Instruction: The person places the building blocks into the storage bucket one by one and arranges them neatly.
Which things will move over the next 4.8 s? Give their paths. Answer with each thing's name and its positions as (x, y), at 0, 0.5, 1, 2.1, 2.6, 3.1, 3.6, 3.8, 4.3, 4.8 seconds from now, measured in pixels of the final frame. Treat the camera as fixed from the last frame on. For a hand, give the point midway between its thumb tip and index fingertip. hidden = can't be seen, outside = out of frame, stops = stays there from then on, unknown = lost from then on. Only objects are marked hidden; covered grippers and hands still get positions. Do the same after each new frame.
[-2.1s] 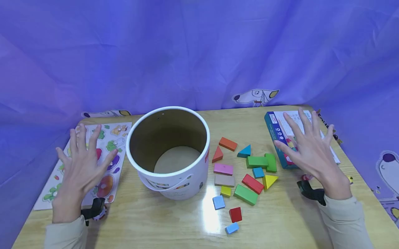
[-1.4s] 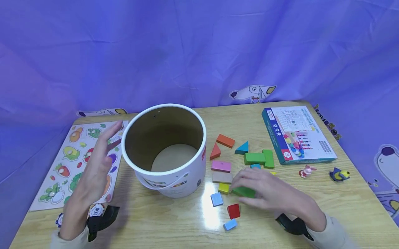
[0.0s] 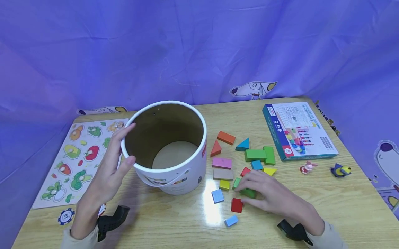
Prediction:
green rectangular block: (244, 190) (244, 189) (243, 188) (196, 118) (173, 128) (169, 130) (183, 141) (177, 156) stops
right hand: (237, 197) (243, 190) (241, 189) (197, 120) (172, 128) (168, 130) (174, 131) (190, 135) (241, 175) (227, 218)

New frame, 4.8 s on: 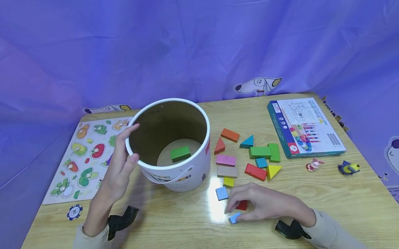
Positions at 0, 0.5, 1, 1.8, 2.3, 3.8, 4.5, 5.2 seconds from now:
narrow light blue block: (234, 218) (234, 218) (233, 210) (232, 209) (237, 158) (183, 147) hidden hidden
right hand: (230, 215) (228, 217) (226, 216) (227, 211) (233, 161) (171, 123) (204, 123) (244, 186)

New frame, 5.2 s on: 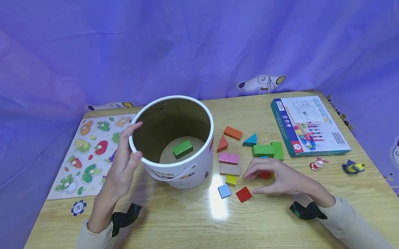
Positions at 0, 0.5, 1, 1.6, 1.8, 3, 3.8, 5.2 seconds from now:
red square block: (244, 194) (243, 196) (244, 197) (252, 181) (255, 157) (168, 118) (172, 120) hidden
right hand: (247, 184) (243, 195) (242, 199) (251, 179) (256, 158) (169, 119) (172, 119) (250, 125)

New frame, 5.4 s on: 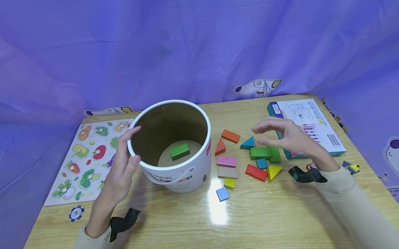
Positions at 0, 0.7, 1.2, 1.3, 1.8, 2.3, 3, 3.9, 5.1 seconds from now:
right hand: (255, 137) (249, 159) (228, 184) (228, 185) (226, 187) (226, 186) (234, 188) (233, 186) (233, 185)

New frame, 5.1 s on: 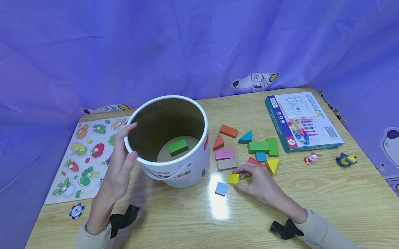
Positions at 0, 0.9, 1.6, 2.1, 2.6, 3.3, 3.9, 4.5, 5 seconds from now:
yellow square block: (233, 178) (201, 113) (174, 116) hidden hidden hidden hidden hidden hidden
light blue square block: (221, 189) (221, 189) (221, 189) (221, 189) (221, 189) (221, 189) (221, 190) (222, 188) (241, 146)
right hand: (232, 179) (203, 116) (174, 117) (180, 115) (213, 147) (220, 185) (217, 190) (219, 188) (238, 148)

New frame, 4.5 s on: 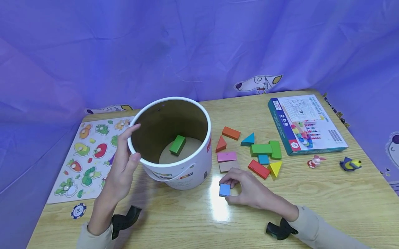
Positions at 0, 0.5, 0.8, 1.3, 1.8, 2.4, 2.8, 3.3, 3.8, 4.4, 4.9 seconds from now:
light blue square block: (224, 190) (244, 149) (233, 120) (182, 111) (177, 114) (188, 150) stops
right hand: (221, 190) (241, 150) (231, 123) (180, 112) (174, 114) (181, 114) (206, 125) (228, 155) (226, 166) (225, 170) (225, 171)

